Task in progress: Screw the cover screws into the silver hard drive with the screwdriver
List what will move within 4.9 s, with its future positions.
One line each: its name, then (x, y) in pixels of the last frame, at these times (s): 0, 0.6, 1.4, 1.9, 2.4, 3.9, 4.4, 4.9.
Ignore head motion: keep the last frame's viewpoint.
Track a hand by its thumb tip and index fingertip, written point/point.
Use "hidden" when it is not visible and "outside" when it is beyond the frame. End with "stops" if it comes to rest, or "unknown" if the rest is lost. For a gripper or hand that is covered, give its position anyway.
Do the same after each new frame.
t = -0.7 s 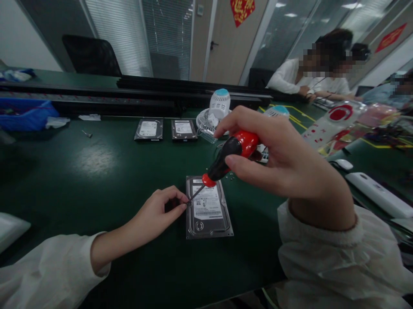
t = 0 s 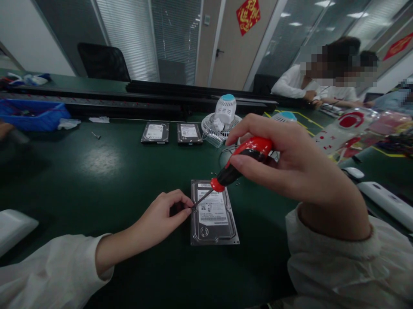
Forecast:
red and black screwdriver: (234, 167) (232, 167) (230, 164) (226, 161) (229, 164) (230, 166) (225, 163) (228, 167)
right hand: (229, 161)/(229, 149) (229, 160)/(229, 147) (224, 158)/(232, 141) (225, 156)/(233, 144) (232, 161)/(225, 146) (224, 157)/(231, 141) (226, 163)/(225, 144) (227, 156)/(223, 147)

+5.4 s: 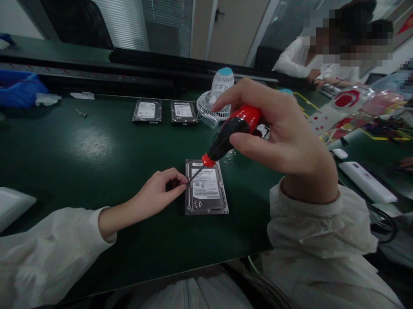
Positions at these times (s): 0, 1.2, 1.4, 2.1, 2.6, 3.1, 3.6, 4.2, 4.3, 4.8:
right hand: (224, 135)/(214, 120) (215, 134)/(215, 115) (216, 134)/(216, 117) (218, 129)/(223, 116) (220, 134)/(228, 118) (217, 136)/(226, 116) (217, 136)/(221, 124) (215, 135)/(222, 119) (214, 126)/(227, 116) (219, 137)/(226, 118)

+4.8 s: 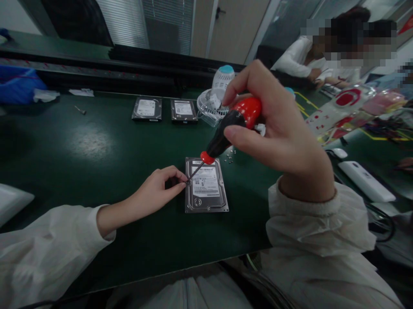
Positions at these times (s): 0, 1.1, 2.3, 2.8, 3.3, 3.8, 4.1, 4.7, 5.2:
right hand: (221, 133)/(228, 114) (222, 131)/(228, 109) (222, 137)/(229, 109) (218, 135)/(216, 115) (222, 127)/(214, 107) (224, 138)/(214, 105) (222, 141)/(212, 102) (222, 133)/(223, 111) (222, 131)/(226, 117)

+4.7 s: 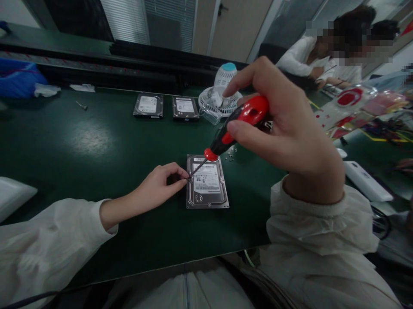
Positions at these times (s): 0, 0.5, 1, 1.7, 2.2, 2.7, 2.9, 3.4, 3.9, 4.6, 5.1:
red and black screwdriver: (226, 135) (223, 132) (224, 133) (224, 133) (223, 133) (224, 132) (225, 133) (225, 133) (227, 134) (228, 134) (208, 128)
right hand: (226, 129)/(228, 107) (226, 126)/(231, 113) (221, 123)/(222, 112) (220, 128)/(226, 111) (226, 128)/(228, 102) (222, 129)/(220, 111) (224, 129)/(217, 111) (224, 121)/(219, 107) (226, 126)/(218, 102) (224, 128)/(228, 103) (184, 118)/(203, 101)

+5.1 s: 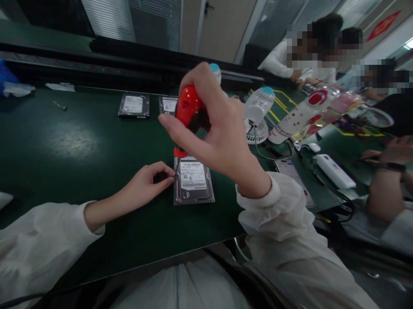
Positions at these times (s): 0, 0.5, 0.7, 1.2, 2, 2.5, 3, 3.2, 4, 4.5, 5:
red and black screwdriver: (185, 127) (191, 128) (193, 130) (199, 137) (201, 134) (214, 139) (264, 186) (248, 199) (242, 199) (241, 198) (246, 194)
left hand: (176, 178)/(175, 179) (176, 177)/(174, 179) (176, 178)/(175, 178) (176, 178)/(175, 178) (175, 178)/(176, 179) (175, 178)/(176, 179) (176, 179)/(175, 180) (176, 178)/(175, 180) (173, 179)/(171, 183) (180, 177)/(169, 182) (223, 215)/(208, 229)
right hand: (161, 118)/(179, 102) (170, 114)/(181, 104) (186, 118)/(186, 101) (193, 126)/(200, 118) (199, 131)/(205, 119) (213, 129)/(224, 125) (263, 194)/(274, 186) (244, 207)/(251, 199) (234, 208)/(242, 196) (233, 207)/(243, 194) (218, 222)/(219, 222)

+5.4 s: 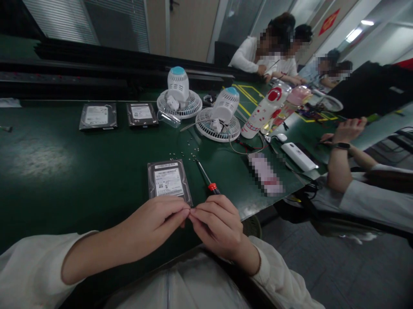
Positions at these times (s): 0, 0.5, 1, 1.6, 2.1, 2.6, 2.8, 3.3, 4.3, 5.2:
red and black screwdriver: (215, 191) (215, 191) (215, 191) (211, 195) (183, 143) (154, 91) (148, 106) (138, 114) (142, 117) (146, 117)
small silver screw: (190, 211) (207, 154) (205, 151) hidden hidden hidden hidden hidden hidden hidden
left hand: (190, 210)/(183, 228) (157, 175)/(166, 173) (147, 166)/(144, 160) (153, 173)/(152, 162) stops
right hand: (191, 214)/(189, 214) (206, 154)/(207, 156) (204, 157)/(205, 150) (224, 212)/(214, 208) unknown

